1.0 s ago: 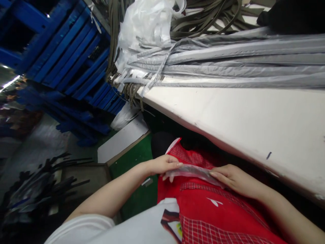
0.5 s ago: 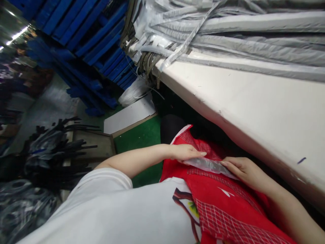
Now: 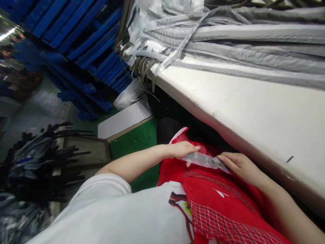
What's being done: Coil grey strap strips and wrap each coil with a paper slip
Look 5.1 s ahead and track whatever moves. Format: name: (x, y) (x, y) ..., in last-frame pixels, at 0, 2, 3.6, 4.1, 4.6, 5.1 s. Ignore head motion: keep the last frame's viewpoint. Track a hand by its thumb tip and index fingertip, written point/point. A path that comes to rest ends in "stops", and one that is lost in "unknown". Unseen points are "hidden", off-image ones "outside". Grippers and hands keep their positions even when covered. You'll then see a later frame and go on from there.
grey strap strip: (204, 161) (215, 140) (188, 122) (163, 83) (138, 107) (162, 97)
left hand: (203, 148)/(193, 164) (222, 140)/(208, 158) (182, 93)/(187, 130) (172, 99)/(176, 88) (135, 95)/(122, 124) (141, 57)/(148, 98)
right hand: (219, 158)/(224, 168) (216, 145)/(217, 126) (197, 135)/(192, 127) (204, 152)/(196, 159) (198, 137)/(197, 114) (192, 133)/(190, 117)

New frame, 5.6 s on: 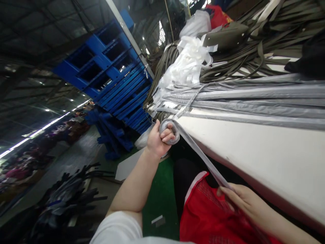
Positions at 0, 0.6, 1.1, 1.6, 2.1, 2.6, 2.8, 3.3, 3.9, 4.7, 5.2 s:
grey strap strip: (170, 131) (212, 171) (217, 185) (236, 187) (244, 198) (267, 241) (268, 241) (262, 232) (256, 236) stops
white paper slip: hidden hidden hidden hidden hidden hidden hidden outside (314, 242) (263, 239) outside
left hand: (159, 121)/(169, 125) (225, 192)/(216, 184) (215, 171)/(223, 189) (235, 184)/(238, 184) (247, 196)/(249, 185) (268, 220)/(272, 226) (274, 222)/(268, 232) (272, 210)/(260, 219) (259, 213)/(265, 224) (262, 216)/(269, 228) (262, 216)/(267, 225)
right hand: (221, 188)/(224, 204) (251, 198)/(254, 220) (238, 194)/(228, 194) (241, 196)/(235, 190) (247, 204)/(245, 200) outside/(269, 238) outside outside outside outside outside

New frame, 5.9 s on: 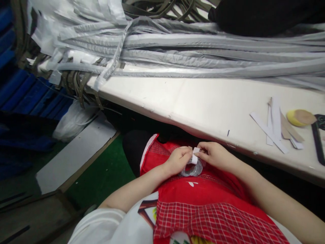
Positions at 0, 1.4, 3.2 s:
grey strap strip: (191, 167) (194, 167) (212, 149)
white paper slip: (194, 157) (194, 156) (210, 153)
left hand: (194, 153)/(194, 162) (198, 157)/(191, 153) (217, 150)/(212, 146)
right hand: (197, 153)/(200, 156) (193, 157)/(196, 158) outside

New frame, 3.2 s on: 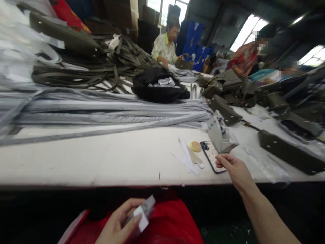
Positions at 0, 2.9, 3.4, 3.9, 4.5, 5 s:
grey strap strip: (112, 128) (99, 135) (121, 158) (87, 232) outside outside
left hand: (145, 212)/(147, 204) (104, 143)/(105, 139) (96, 177)/(104, 171) outside/(120, 210) (61, 239)/(89, 216) outside

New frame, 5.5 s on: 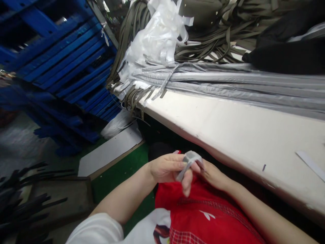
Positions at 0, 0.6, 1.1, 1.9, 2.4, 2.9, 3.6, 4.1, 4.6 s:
grey strap strip: (190, 162) (195, 157) (169, 141) (167, 139) (169, 159) (118, 107) (150, 147) (141, 119) (185, 143)
left hand: (186, 163)/(196, 169) (191, 163)/(191, 185) (173, 147)/(174, 137) (180, 154)/(174, 140) (169, 143)/(171, 173) (94, 101)/(120, 90) (149, 123)/(147, 154) (125, 104)/(138, 110) (201, 159)/(192, 151)
right hand: (197, 168)/(189, 162) (207, 155)/(204, 137) (215, 178)/(210, 187) (206, 177)/(198, 182) (184, 166)/(178, 150) (161, 167)/(163, 174) (181, 162)/(174, 149) (181, 161)/(176, 162) (205, 159)/(203, 170)

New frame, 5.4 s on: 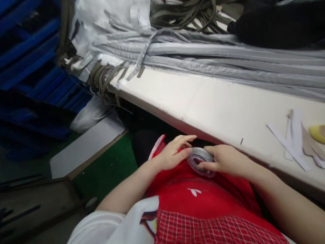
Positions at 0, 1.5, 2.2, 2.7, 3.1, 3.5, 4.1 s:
grey strap strip: (201, 161) (202, 167) (200, 167) (197, 168) (193, 173) (202, 174) (204, 173)
white paper slip: hidden (274, 136) (220, 176) (199, 164) (199, 162) (205, 166) (206, 161)
long white paper slip: (288, 146) (273, 136) (273, 147) stops
left hand: (195, 153)/(198, 140) (203, 155)/(205, 162) (203, 155)/(205, 160) (201, 155)/(202, 160) (202, 157)/(205, 163) (206, 162)/(207, 170) (207, 161)/(205, 169)
right hand: (200, 164)/(203, 162) (287, 146)/(288, 149) (232, 180)/(236, 183) (211, 170)/(211, 173) (200, 167)/(201, 165) (210, 161)/(210, 164) (204, 156)/(204, 163)

